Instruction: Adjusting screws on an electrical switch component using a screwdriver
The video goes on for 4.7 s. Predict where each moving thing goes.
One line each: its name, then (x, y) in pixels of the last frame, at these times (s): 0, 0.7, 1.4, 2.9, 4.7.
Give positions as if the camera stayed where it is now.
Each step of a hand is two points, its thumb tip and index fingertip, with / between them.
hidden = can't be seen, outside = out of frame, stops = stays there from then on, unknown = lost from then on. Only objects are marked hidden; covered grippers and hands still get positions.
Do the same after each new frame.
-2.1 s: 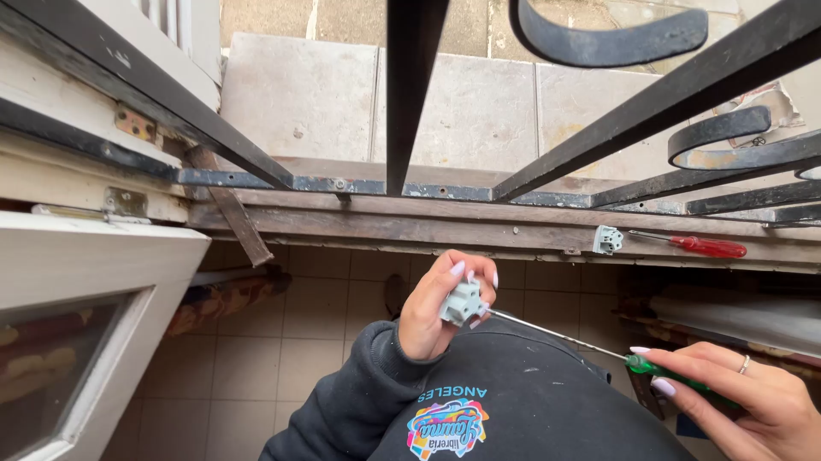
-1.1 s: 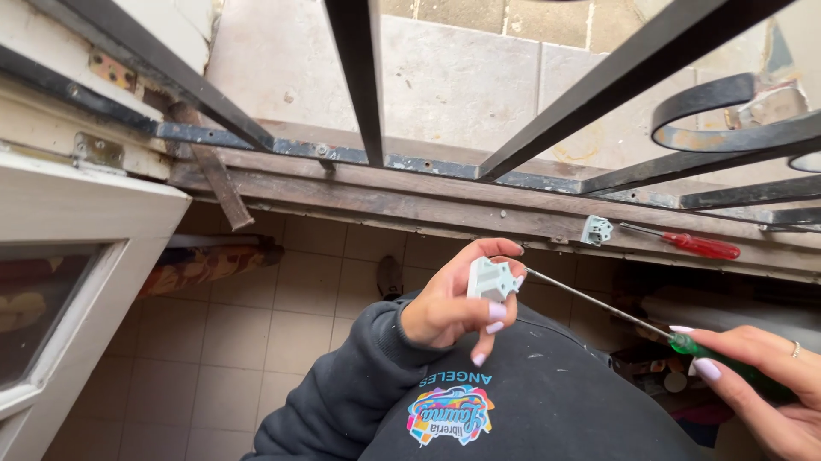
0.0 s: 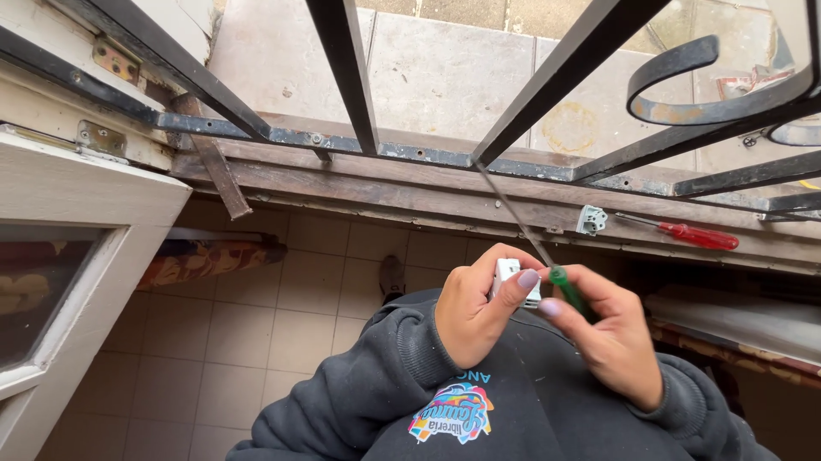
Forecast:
pale gray electrical switch module: (516, 282) (508, 284) (506, 285) (484, 296) (497, 309)
green-handled screwdriver: (544, 255) (666, 363) (654, 354) (637, 349) (653, 388)
left hand: (532, 273)/(539, 277) (510, 243)/(526, 289) (512, 248)/(523, 294) (486, 257)/(465, 306) (511, 295)/(481, 311)
right hand: (544, 303)/(536, 287) (714, 390)/(677, 358) (695, 375)/(660, 352) (681, 358)/(671, 344) (693, 396)/(741, 443)

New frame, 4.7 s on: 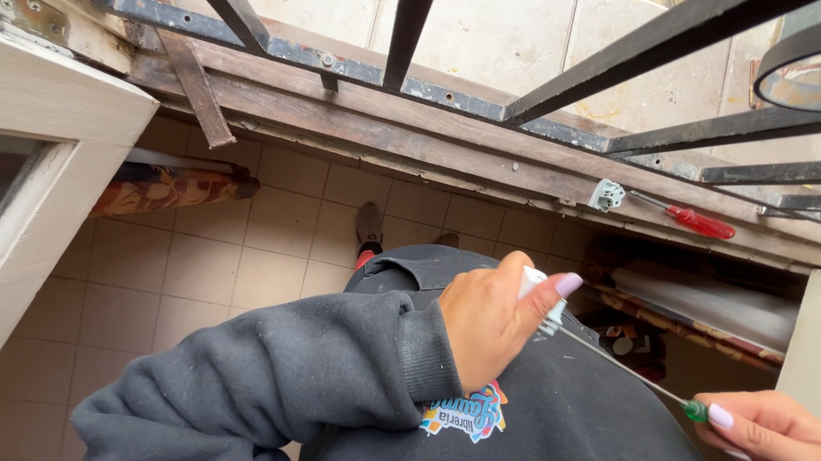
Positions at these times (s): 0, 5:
pale gray electrical switch module: (543, 300) (560, 256)
left hand: (567, 288)/(518, 297) (563, 207)/(540, 261)

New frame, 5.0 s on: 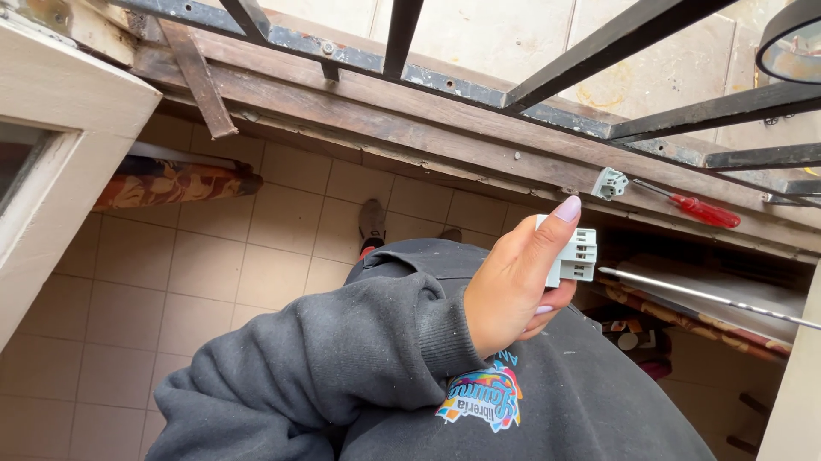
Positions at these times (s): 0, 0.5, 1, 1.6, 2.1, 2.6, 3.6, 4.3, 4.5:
pale gray electrical switch module: (571, 254) (572, 267) (538, 290) (525, 284) (542, 285) (532, 240) (557, 223) stops
green-handled screwdriver: hidden hidden (662, 368) (672, 363) (693, 352) (717, 341) (660, 377) (659, 382) (617, 391)
left hand: (575, 204)/(550, 258) (585, 225)/(547, 275) (554, 249)/(515, 285) (538, 243)/(511, 287) (564, 227)/(516, 308) (518, 198)/(562, 238) (551, 219)/(565, 217) (555, 231)/(565, 215) (559, 225)/(566, 207)

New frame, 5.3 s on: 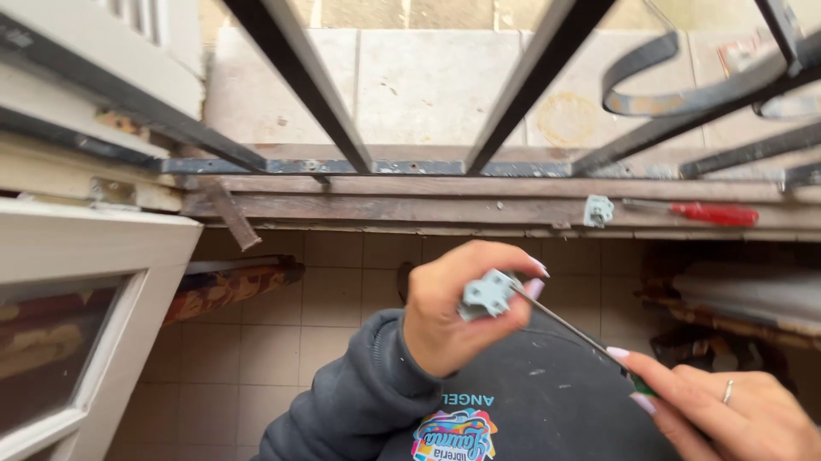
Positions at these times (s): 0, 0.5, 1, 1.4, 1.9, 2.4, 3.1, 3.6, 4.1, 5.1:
pale gray electrical switch module: (486, 295) (499, 258) (542, 239) (558, 265) (537, 253) (546, 253) (548, 251) (548, 254) (543, 246) (565, 240)
green-handled screwdriver: (612, 359) (580, 312) (555, 328) (574, 344) (555, 332) (548, 330) (542, 329) (545, 336) (553, 327) (602, 331)
red-handled screwdriver: (693, 210) (693, 210) (693, 210) (672, 213) (727, 246) (764, 310) (754, 315) hidden hidden (687, 219)
left hand: (531, 289)/(537, 271) (542, 266)/(545, 242) (592, 249)/(569, 227) (601, 255)/(581, 247) (568, 232)/(553, 238) (571, 236)/(558, 240) (572, 234)/(550, 239) (585, 242)/(560, 242) (589, 242)/(567, 233) (613, 233)/(593, 229)
right hand: (649, 394)/(626, 346) (593, 343)/(581, 320) (553, 370)/(544, 345) (688, 224)/(701, 201) (749, 275)/(756, 246) outside (817, 357)/(801, 320) unknown

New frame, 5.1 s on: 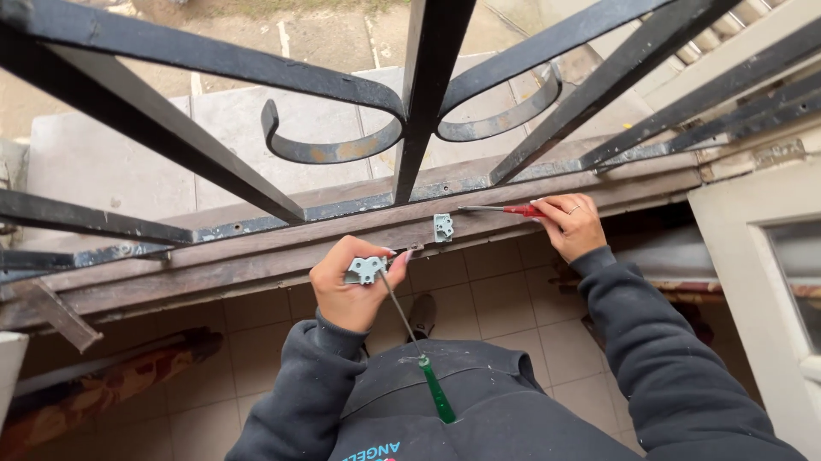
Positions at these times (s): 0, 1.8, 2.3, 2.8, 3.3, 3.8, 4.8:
pale gray electrical switch module: (366, 270) (287, 403) (288, 412) (287, 388) (218, 308) (239, 348) (247, 352)
green-handled screwdriver: (416, 346) (538, 307) (506, 310) (469, 313) (426, 317) (417, 360) (445, 365)
red-handled screwdriver: (523, 209) (490, 191) stops
left hand: (409, 252)/(388, 254) (335, 404)/(295, 395) (309, 423)/(286, 414) (311, 411)/(293, 373) (203, 304)/(230, 280) (225, 307)/(262, 331) (255, 335)/(264, 352)
right hand: (538, 215)/(536, 206) (585, 315)/(561, 293) unknown

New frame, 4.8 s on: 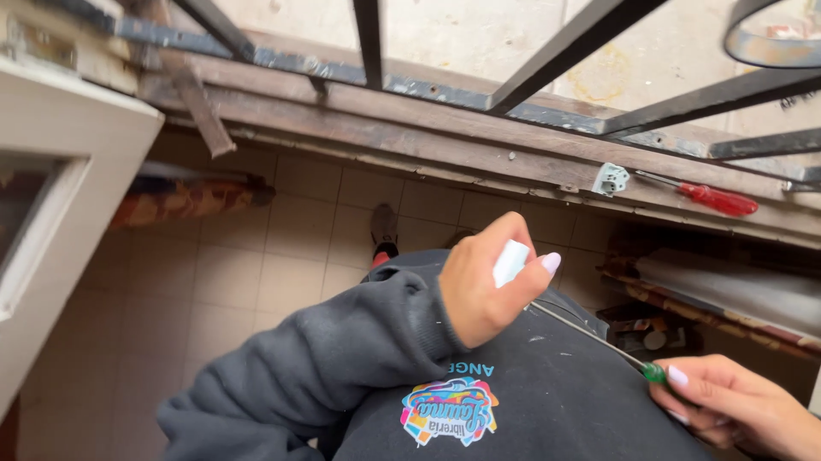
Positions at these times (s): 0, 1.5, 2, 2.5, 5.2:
pale gray electrical switch module: (511, 264) (493, 240) (494, 245) (496, 249) (514, 266)
green-handled screwdriver: (629, 357) hidden (676, 373) (670, 358) hidden
left hand: (548, 254)/(521, 270) (510, 207)/(520, 226) (510, 210)/(517, 231) (497, 222)/(510, 234) (512, 249)/(511, 259)

